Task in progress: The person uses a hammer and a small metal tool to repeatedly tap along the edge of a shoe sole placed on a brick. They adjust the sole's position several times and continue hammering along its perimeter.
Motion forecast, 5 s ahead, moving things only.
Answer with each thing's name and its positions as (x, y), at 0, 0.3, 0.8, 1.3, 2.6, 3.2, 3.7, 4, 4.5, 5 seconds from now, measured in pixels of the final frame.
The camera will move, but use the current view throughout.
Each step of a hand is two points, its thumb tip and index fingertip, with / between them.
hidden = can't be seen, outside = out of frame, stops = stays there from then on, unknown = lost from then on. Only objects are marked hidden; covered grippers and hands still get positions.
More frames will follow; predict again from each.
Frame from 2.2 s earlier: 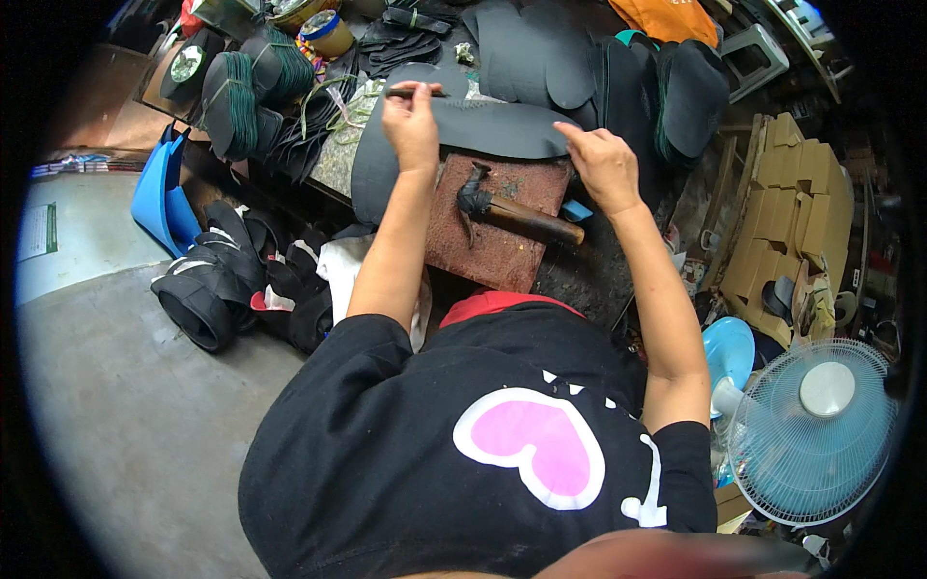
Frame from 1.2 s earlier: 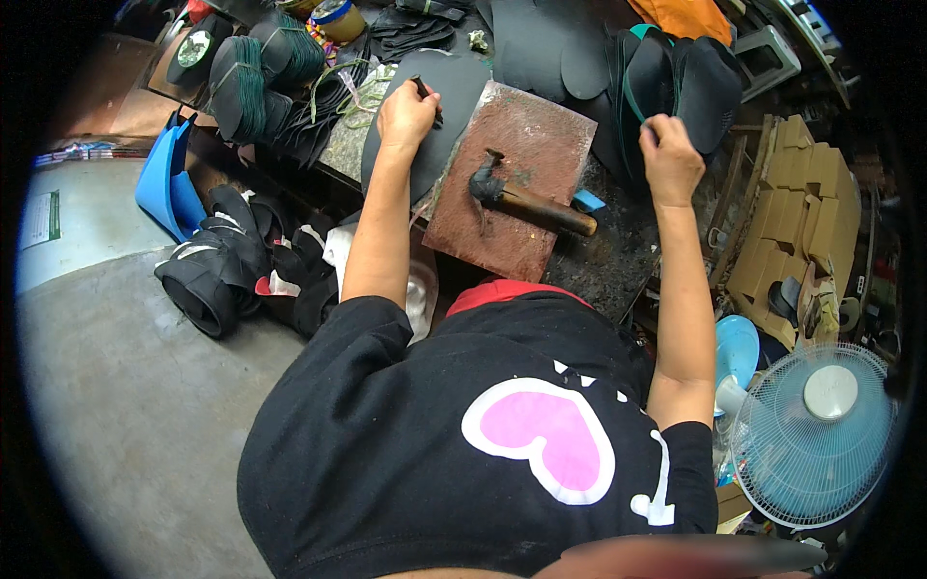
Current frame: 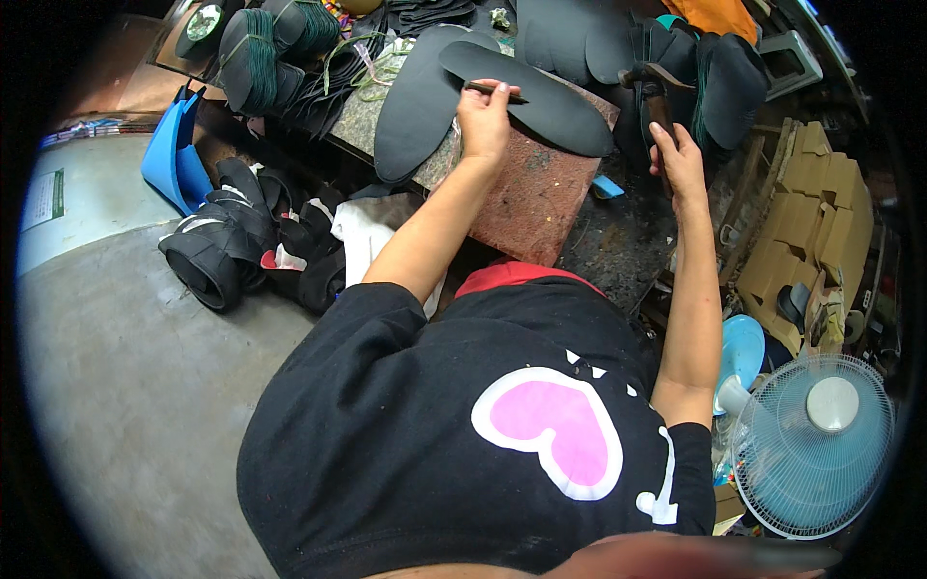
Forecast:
claw hammer with wooden handle: (656, 110) (632, 110) (612, 118) (614, 117) (622, 115) (617, 96) (649, 83) (637, 112) (626, 103) (674, 106)
small metal punch: (495, 91) (535, 114) (537, 113) (491, 62) (516, 61) (550, 66) (539, 65) (531, 65) (567, 76) (563, 72)
dark gray shoe sole: (529, 98) (563, 113) (561, 110) (545, 104) (551, 108) (563, 112) (563, 111) (563, 112) (570, 113) (571, 113)
left hand: (500, 81)/(496, 79) (541, 103)/(538, 100) (546, 112)/(541, 111) (502, 54)/(495, 55) (529, 57)/(522, 56) (552, 65)/(544, 60) (556, 69)/(548, 64) (546, 61)/(542, 61) (571, 77)/(561, 72) (574, 81)/(565, 74)
right hand: (650, 123)/(650, 123) (626, 122)/(648, 125) (613, 134)/(627, 124) (615, 132)/(629, 123) (623, 125)/(633, 105) (614, 115)/(626, 89) (638, 116)/(656, 84) (635, 128)/(648, 106) (633, 127)/(647, 100) (656, 129)/(673, 100)

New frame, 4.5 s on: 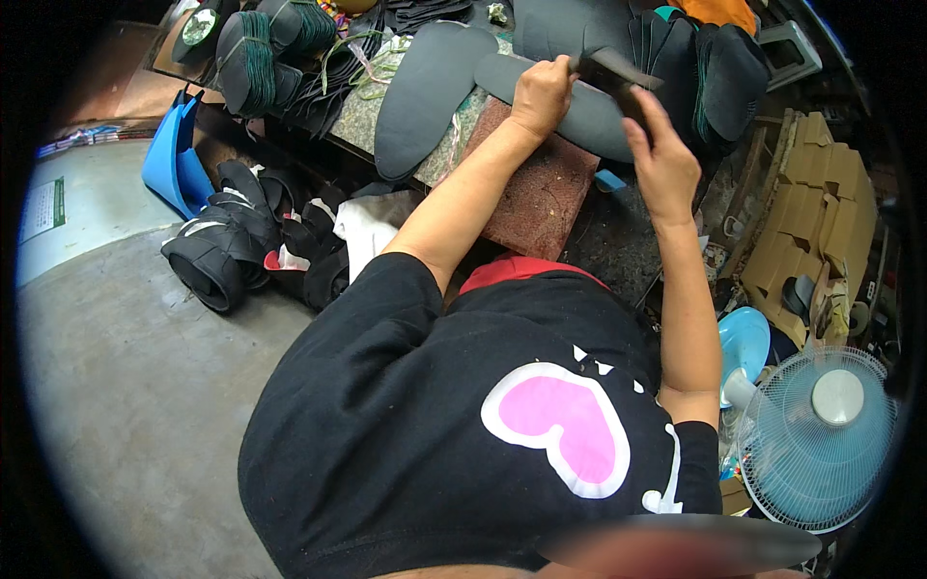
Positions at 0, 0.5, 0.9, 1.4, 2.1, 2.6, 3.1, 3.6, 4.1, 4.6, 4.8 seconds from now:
claw hammer with wooden handle: (627, 96) (675, 98) (666, 99) (634, 109) (662, 68) (643, 101) (635, 107) (623, 99) (687, 101) (663, 101) (681, 105)
small metal punch: (566, 69) (563, 66) (556, 68) (566, 67) (520, 59) (523, 59) (529, 59) (569, 70) (560, 65) (552, 69) (565, 70)
left hand: (571, 71)/(560, 66) (574, 74)/(565, 68) (565, 65)/(561, 66) (576, 69)/(568, 66) (533, 57)/(523, 54) (530, 52)/(526, 52) (541, 56)/(536, 56) (570, 74)/(560, 67) (571, 74)/(560, 67) (562, 69)/(557, 69) (580, 79)/(570, 73)
right hand: (634, 120)/(648, 93) (658, 122)/(674, 92) (669, 124)/(684, 97) (635, 126)/(647, 105) (656, 99)/(672, 65) (645, 114)/(655, 94) (635, 125)/(647, 102) (631, 122)/(646, 93) (667, 126)/(682, 98) stops

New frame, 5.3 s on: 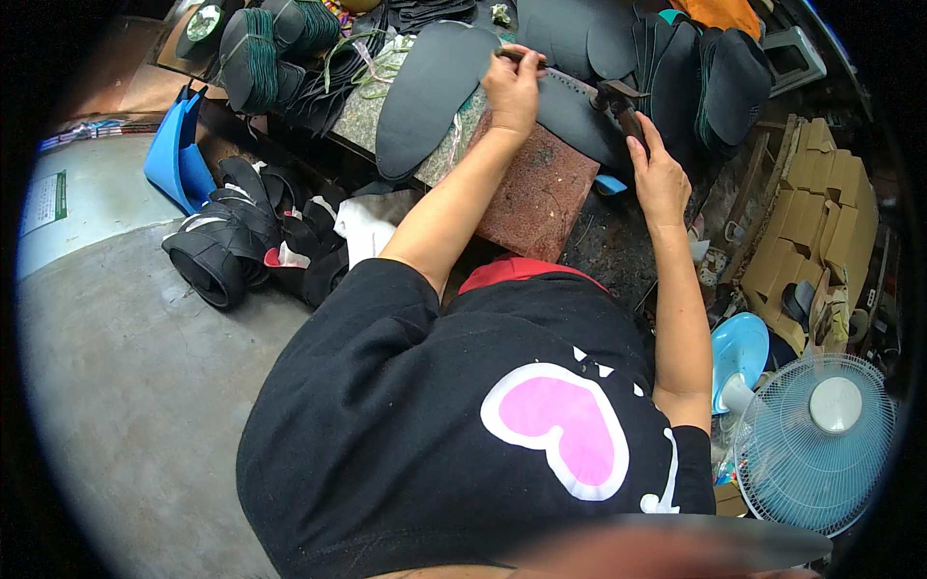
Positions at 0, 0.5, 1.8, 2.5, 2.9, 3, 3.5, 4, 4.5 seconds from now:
claw hammer with wooden handle: (627, 119) (656, 85) (657, 110) (667, 101) (643, 109) (635, 113) (630, 115) (626, 106) (664, 88)
small metal punch: (520, 59) (527, 62) (544, 67) (552, 71) (579, 79) (573, 76) (527, 62) (554, 66) (550, 63)
left hand: (536, 55)/(531, 53) (540, 60)/(533, 57) (555, 66)/(548, 65) (563, 71)/(557, 69) (587, 87)/(578, 78) (580, 81)/(570, 75) (539, 61)/(532, 61) (558, 68)/(548, 63) (565, 72)/(555, 68)
right hand: (630, 138)/(640, 115) (657, 114)/(667, 87) (661, 127)/(671, 105) (668, 128)/(679, 102) (640, 128)/(650, 106) (638, 131)/(647, 109) (635, 131)/(644, 110) (628, 122)/(636, 97) (654, 120)/(671, 88)

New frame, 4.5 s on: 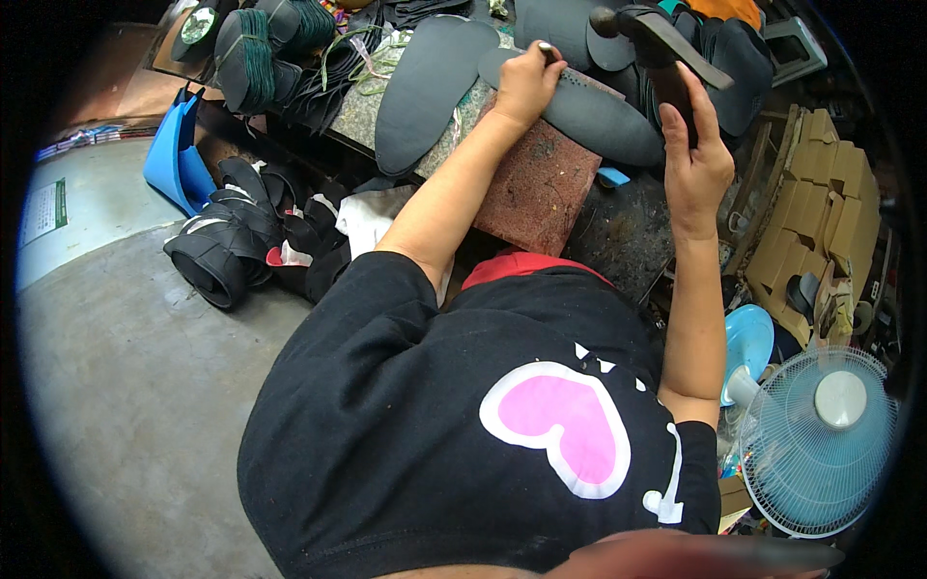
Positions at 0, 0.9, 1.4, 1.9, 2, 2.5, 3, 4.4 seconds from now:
claw hammer with wooden handle: (666, 80) (643, 102) (636, 111) (631, 98) (636, 106) (628, 92) (631, 114) (554, 181)
small metal punch: (549, 55) (573, 68) (531, 58) (556, 59) (525, 54) (566, 67) (531, 60) (526, 61)
left hand: (565, 63)/(554, 60) (579, 71)/(568, 65) (543, 55)/(536, 56) (558, 63)/(550, 58) (543, 54)/(539, 55) (573, 72)/(564, 65) (543, 57)/(537, 57) (534, 53)/(531, 53)
right hand: (656, 112)/(673, 79) (641, 118)/(651, 95) (645, 124)/(652, 104) (635, 117)/(641, 94) (643, 123)/(649, 102) (634, 116)/(646, 87) (638, 131)/(646, 110) (661, 121)/(661, 115)

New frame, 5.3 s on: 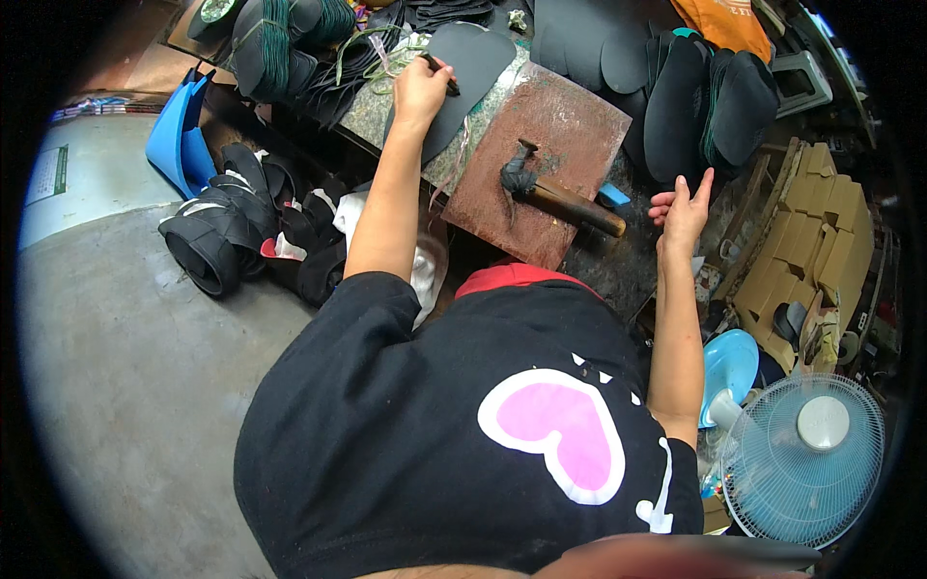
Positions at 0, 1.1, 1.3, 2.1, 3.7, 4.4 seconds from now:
claw hammer with wooden handle: (556, 195) (556, 195) (556, 195) (556, 195) (668, 78) (645, 106)
small metal punch: (442, 75) (476, 45) (500, 86) (489, 81) (556, 63) (546, 67)
dark gray shoe sole: (453, 84) (545, 66) (554, 93) (568, 118) (576, 121) (576, 123)
left hand: (450, 67)/(442, 70) (480, 32)/(478, 33) (507, 74)/(505, 74) (497, 71)/(494, 70) (565, 71)/(555, 64) (560, 69)/(552, 66)
right hand: (677, 175)/(703, 165) (602, 150)/(605, 130) (633, 150)/(641, 140) (626, 171)/(638, 152) (651, 110)/(660, 80) (645, 129)/(656, 103)

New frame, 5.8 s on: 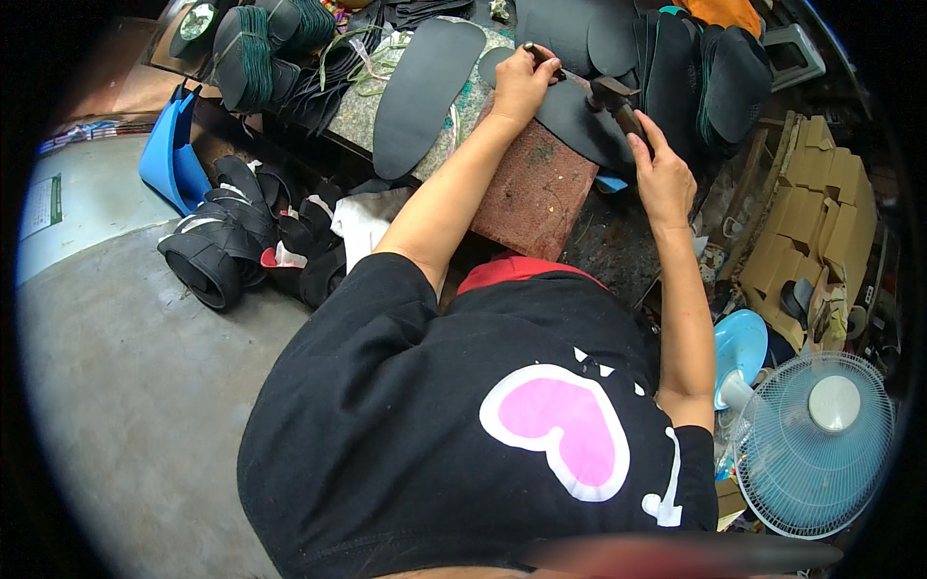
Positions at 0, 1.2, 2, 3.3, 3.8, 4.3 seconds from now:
claw hammer with wooden handle: (626, 117) (638, 118) (630, 121) (650, 113) (638, 124) (639, 126)
small metal punch: (545, 62) (564, 67) (528, 57) (586, 75) (542, 46) (518, 54)
left hand: (556, 60)/(552, 58) (573, 69)/(566, 68) (540, 54)/(535, 52) (591, 82)/(580, 74) (556, 48)/(553, 49) (532, 51)/(526, 50)
right hand: (631, 132)/(639, 109) (641, 138)/(650, 115) (635, 140)/(644, 118) (650, 134)/(659, 114) (643, 142)/(652, 124) (643, 141)/(652, 124)

